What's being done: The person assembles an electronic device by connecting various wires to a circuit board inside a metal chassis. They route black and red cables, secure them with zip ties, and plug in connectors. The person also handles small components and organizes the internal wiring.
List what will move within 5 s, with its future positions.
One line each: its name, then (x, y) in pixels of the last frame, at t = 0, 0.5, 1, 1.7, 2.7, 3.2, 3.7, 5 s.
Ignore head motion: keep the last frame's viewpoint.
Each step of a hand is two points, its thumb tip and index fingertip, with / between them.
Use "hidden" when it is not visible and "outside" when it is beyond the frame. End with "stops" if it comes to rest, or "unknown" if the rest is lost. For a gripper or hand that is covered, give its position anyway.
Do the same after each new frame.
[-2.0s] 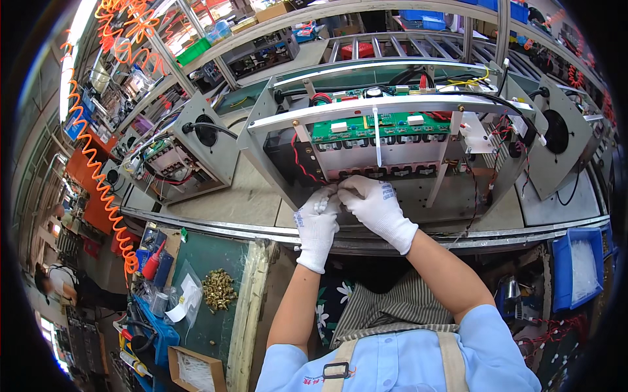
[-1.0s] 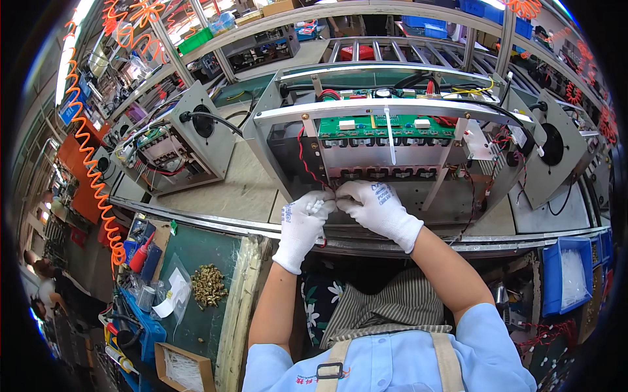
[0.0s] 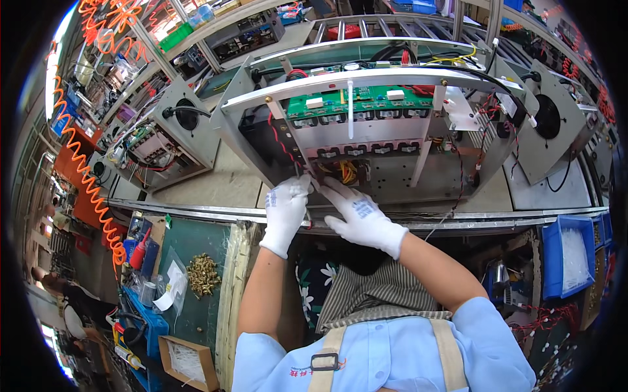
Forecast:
white zip tie: (299, 176) (307, 190) stops
white zip tie: hidden (360, 255) (348, 232) (324, 181) (345, 173) (354, 174) (374, 171) (384, 182)
bunch of white zip ties: (336, 237) (352, 256) (330, 240) (356, 237) hidden hidden (366, 203) hidden
left hand: (306, 184)/(310, 186) (360, 266)/(373, 259) (347, 239)/(352, 233) (308, 195)/(323, 194) (342, 188)/(340, 176) (346, 183)/(348, 174) (374, 183)/(374, 172) (383, 176)/(375, 166)
right hand: (331, 220)/(327, 190) (365, 247)/(360, 246) (362, 226)/(356, 218) (335, 179)/(325, 181) (356, 174)/(357, 170) (378, 176)/(377, 165) (392, 160)/(390, 161) (397, 196)/(394, 189)

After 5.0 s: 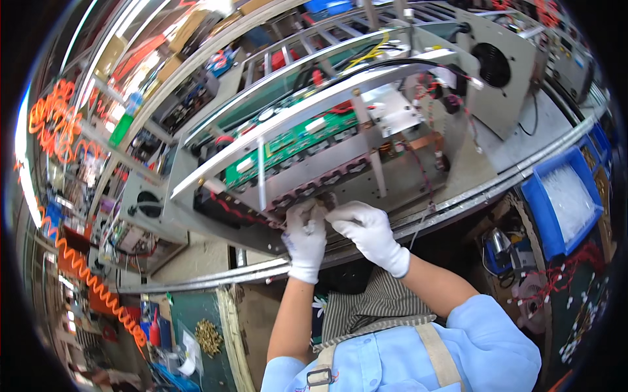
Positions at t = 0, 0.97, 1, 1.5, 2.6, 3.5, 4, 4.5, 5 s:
open metal chassis with green circuit board: (319, 152) (320, 151) (321, 151) (322, 130) (225, 170) (252, 165) (299, 169) (303, 164) (303, 164)
bunch of red wires: hidden hidden hidden hidden (323, 185) (314, 226) (314, 226) (314, 226) (263, 273)
white zip tie: (326, 214) (334, 230) (334, 230) hidden hidden hidden hidden hidden hidden
left hand: (319, 210)/(309, 204) (255, 253)/(244, 246) (255, 249)/(246, 244) (247, 142)/(248, 142) (200, 267)/(196, 258) (166, 255)/(168, 243) (156, 223)/(151, 210) (269, 264)/(267, 255) (277, 296)/(285, 296)
right hand: (336, 227)/(330, 220) (488, 86)/(471, 81) (477, 81)/(461, 78) (415, 127)/(406, 115) (334, 134)/(330, 119) (339, 91)/(338, 85) (440, 149)/(444, 137) (388, 238)/(383, 216) (297, 270)/(296, 221)

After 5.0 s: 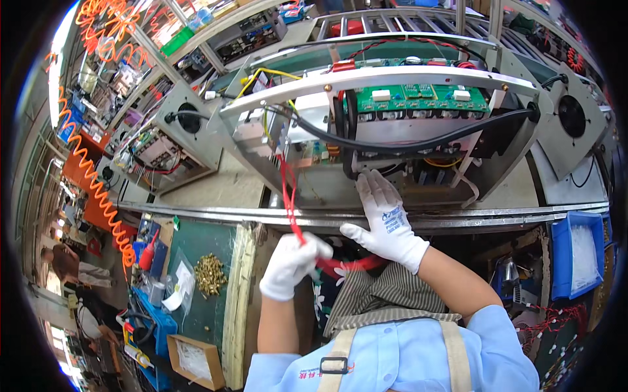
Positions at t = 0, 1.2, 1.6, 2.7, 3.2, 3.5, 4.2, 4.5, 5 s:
bunch of red wires: (293, 223) (304, 227) (307, 213) (307, 213) (311, 193) (310, 200) (324, 219) (354, 215) (365, 226)
bunch of white zip ties: hidden (350, 263) hidden hidden hidden hidden (344, 255) (406, 250) hidden
pair of black sleeved cables: (349, 157) (326, 176) (322, 173) (333, 170) (361, 173) stops
left hand: (319, 249)/(324, 252) (332, 221)/(341, 229) (301, 69)/(295, 64) (318, 76)/(316, 64) (319, 188)/(312, 182) (315, 198)/(310, 191) (345, 226)/(351, 219) (424, 249)/(428, 242) (437, 236)/(441, 226)
right hand: (345, 228)/(362, 177) (338, 196)/(339, 181) (334, 195)/(331, 180) (341, 197)/(342, 176) (333, 234)/(342, 200) (333, 243)/(344, 207) (365, 264)/(355, 262) (426, 263)/(414, 274) (449, 238)/(442, 241)

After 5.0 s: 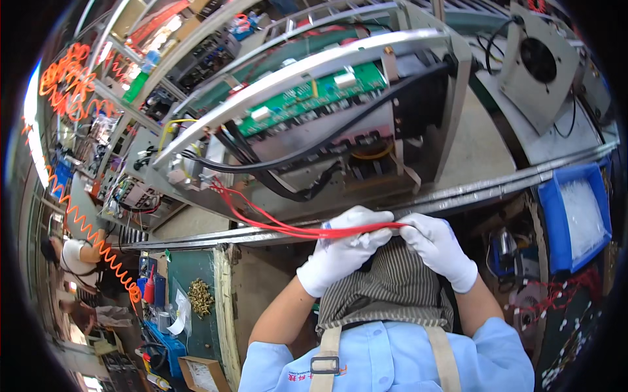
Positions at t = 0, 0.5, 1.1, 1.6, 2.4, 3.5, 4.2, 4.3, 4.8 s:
bunch of red wires: (309, 232) (311, 196) (295, 192) (294, 193) (293, 192) (282, 189) (284, 190) (281, 189) (283, 195)
left hand: (385, 233)/(388, 222) (350, 176)/(349, 174) (330, 147)/(327, 146) (328, 140)/(326, 136) (335, 138)/(333, 132) (361, 206)/(361, 201) (333, 167)/(333, 163) (333, 160)/(331, 157) (333, 139)/(328, 131)
right hand: (400, 233)/(396, 236) (410, 213)/(399, 208) (390, 198)/(385, 196) (390, 200)/(387, 193) (390, 202)/(388, 197) (366, 205)/(365, 212) (373, 192)/(365, 196) (375, 193)/(366, 196) (372, 201)/(364, 201)

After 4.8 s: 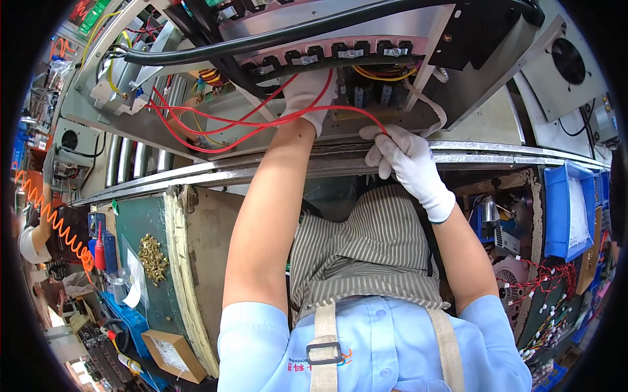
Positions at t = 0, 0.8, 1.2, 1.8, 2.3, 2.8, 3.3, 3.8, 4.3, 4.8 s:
bunch of red wires: (257, 120) (254, 115) (253, 124) (258, 112) (259, 115) (254, 119) (233, 131) (228, 126) (228, 129) (228, 132)
left hand: (333, 55)/(325, 46) (337, 55)/(328, 46) (334, 61)/(325, 52) (368, 128)/(359, 111) (368, 130)/(368, 120) (382, 138)/(383, 125) (329, 79)/(328, 76) (326, 62)/(325, 54) (331, 58)/(329, 47) (328, 62)/(328, 52)
right hand: (382, 137)/(367, 136) (382, 139)/(367, 136) (379, 142)/(366, 137) (381, 131)/(371, 139) (377, 141)/(367, 147) (392, 128)/(387, 159) (385, 133)/(374, 151) stops

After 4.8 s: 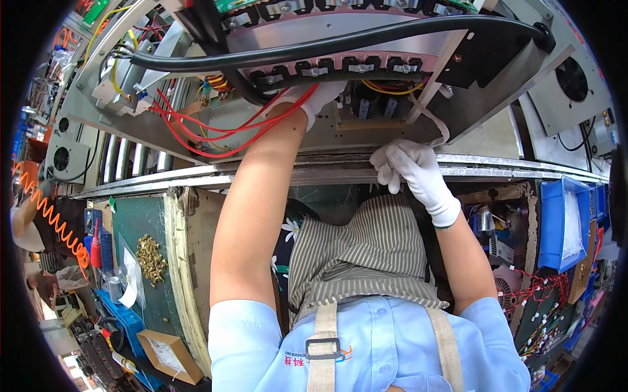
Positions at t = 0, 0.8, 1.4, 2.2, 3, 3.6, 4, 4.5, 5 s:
bunch of white zip ties: hidden hidden hidden (351, 192) (263, 182) (176, 116) (214, 57) (247, 50) (241, 66)
thick black power cable: (319, 46) (319, 46) (319, 46) (319, 46) (319, 46) (319, 46) (319, 46) outside outside
left hand: (335, 68)/(336, 58) (337, 72)/(336, 60) (336, 75)/(333, 60) (354, 199)/(369, 198) (285, 173)/(290, 152) (189, 81)/(225, 63) (232, 43)/(284, 43) outside outside
right hand: (389, 146)/(378, 162) (390, 147)/(378, 160) (389, 149)/(378, 160) (361, 229)/(359, 194) (427, 181)/(423, 172) (548, 45)/(532, 24) unknown

